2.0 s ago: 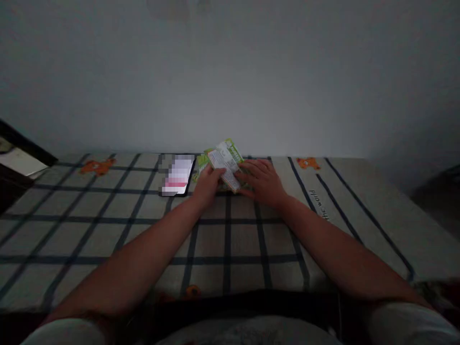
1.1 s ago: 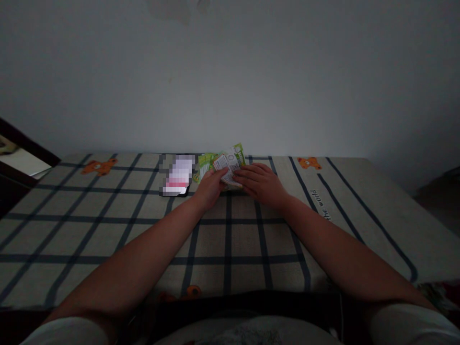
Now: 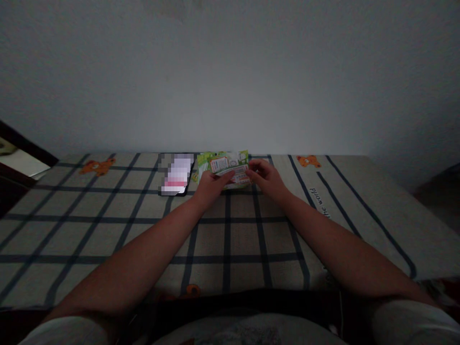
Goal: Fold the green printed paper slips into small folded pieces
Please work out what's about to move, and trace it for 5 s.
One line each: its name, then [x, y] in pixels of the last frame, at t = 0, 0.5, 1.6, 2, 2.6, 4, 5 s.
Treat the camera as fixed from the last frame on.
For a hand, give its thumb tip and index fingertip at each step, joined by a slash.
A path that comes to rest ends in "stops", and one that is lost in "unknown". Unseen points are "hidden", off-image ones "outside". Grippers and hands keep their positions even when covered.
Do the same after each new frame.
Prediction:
left hand: [237, 171]/[235, 166] [236, 171]/[234, 167] [235, 170]/[231, 171] [234, 171]/[230, 170] [229, 166]/[231, 171] [223, 162]/[225, 169] [232, 169]/[230, 171]

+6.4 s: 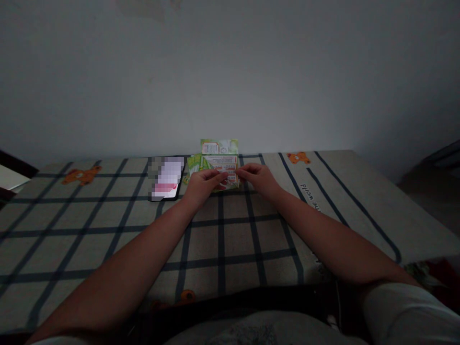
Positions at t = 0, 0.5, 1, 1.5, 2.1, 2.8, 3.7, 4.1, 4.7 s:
left hand: [229, 173]/[227, 177] [228, 174]/[223, 181] [232, 176]/[230, 181] [229, 176]/[227, 181] [234, 179]/[231, 185] [236, 182]/[233, 189] [237, 186]/[232, 190] [226, 171]/[226, 174] [230, 175]/[229, 176]

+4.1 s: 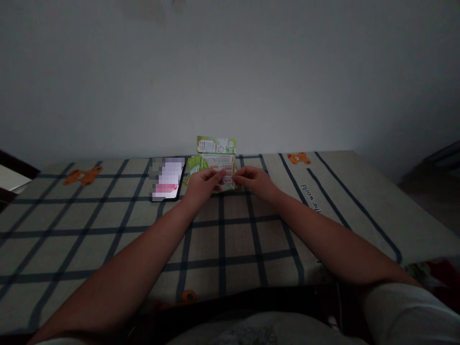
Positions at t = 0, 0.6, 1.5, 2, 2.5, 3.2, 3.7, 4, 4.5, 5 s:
green and white printed paper slip: [218, 159] [222, 163] [222, 168] [222, 169] [221, 169] [222, 167] [221, 165] [221, 162] [217, 161] [219, 160]
left hand: [227, 171]/[226, 175] [231, 175]/[230, 176] [221, 167]/[221, 172] [217, 164]/[215, 171] [206, 161]/[210, 165] [224, 169]/[222, 178] [227, 173]/[222, 179] [227, 173]/[226, 176] [227, 174]/[224, 177] [231, 177]/[229, 181]

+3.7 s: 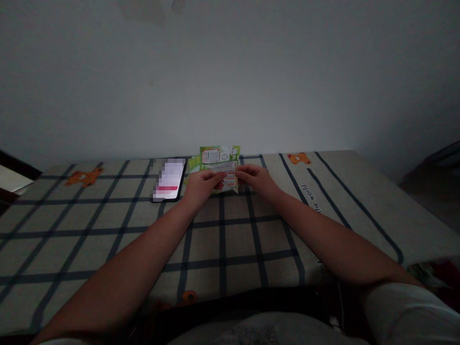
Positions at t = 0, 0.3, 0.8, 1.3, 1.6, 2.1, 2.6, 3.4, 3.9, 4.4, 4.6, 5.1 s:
green and white printed paper slip: [221, 166] [222, 163] [217, 162] [219, 160] [218, 159] [220, 156] [222, 153] [221, 154] [224, 152] [229, 151] [221, 156] [228, 162]
left hand: [227, 174]/[222, 179] [228, 173]/[226, 176] [227, 175]/[225, 178] [232, 178]/[229, 182] [231, 176]/[228, 180] [231, 178]/[230, 183] [233, 181]/[231, 182] [234, 183]/[232, 186] [236, 185]/[234, 187] [235, 185]/[231, 188] [228, 173]/[225, 177] [233, 179]/[230, 183]
right hand: [234, 174]/[234, 174] [234, 175]/[237, 178] [234, 178]/[234, 178] [233, 178]/[236, 179] [232, 179]/[234, 182] [232, 179]/[233, 181] [234, 179]/[234, 180] [234, 180]/[233, 181] [234, 179]/[234, 181] [234, 180]/[235, 182] [233, 181]/[236, 184] [239, 168]/[240, 172]

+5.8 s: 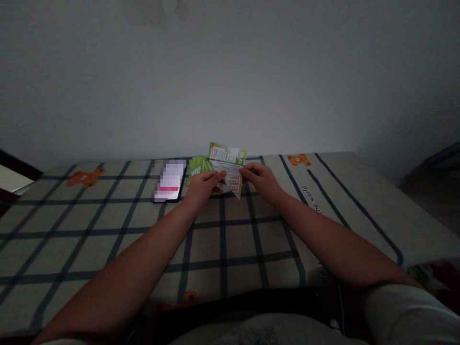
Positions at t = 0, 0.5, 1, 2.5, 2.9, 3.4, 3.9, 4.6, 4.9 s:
left hand: [226, 173]/[225, 177] [215, 164]/[218, 169] [216, 165]/[215, 170] [223, 182]/[224, 170] [219, 178]/[225, 170] [223, 173]/[219, 183] [233, 179]/[233, 179] [235, 181]/[230, 184] [234, 180]/[227, 185]
right hand: [239, 171]/[241, 175] [239, 170]/[240, 175] [239, 171]/[240, 176] [243, 177]/[241, 167] [243, 175]/[242, 169] [242, 169]/[241, 170] [241, 170]/[244, 158] [235, 175]/[237, 178] [235, 172]/[233, 174]

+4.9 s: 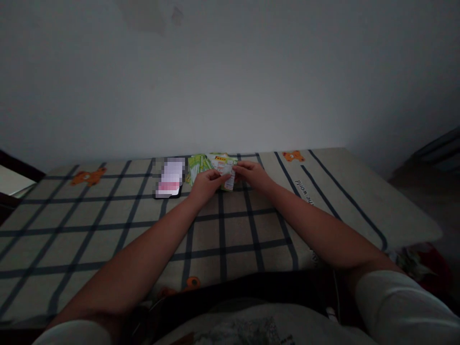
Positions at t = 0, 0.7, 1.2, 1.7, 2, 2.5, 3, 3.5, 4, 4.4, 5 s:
left hand: [231, 176]/[225, 181] [230, 173]/[225, 176] [230, 174]/[228, 176] [231, 175]/[228, 174] [231, 177]/[228, 178] [228, 173]/[225, 171] stops

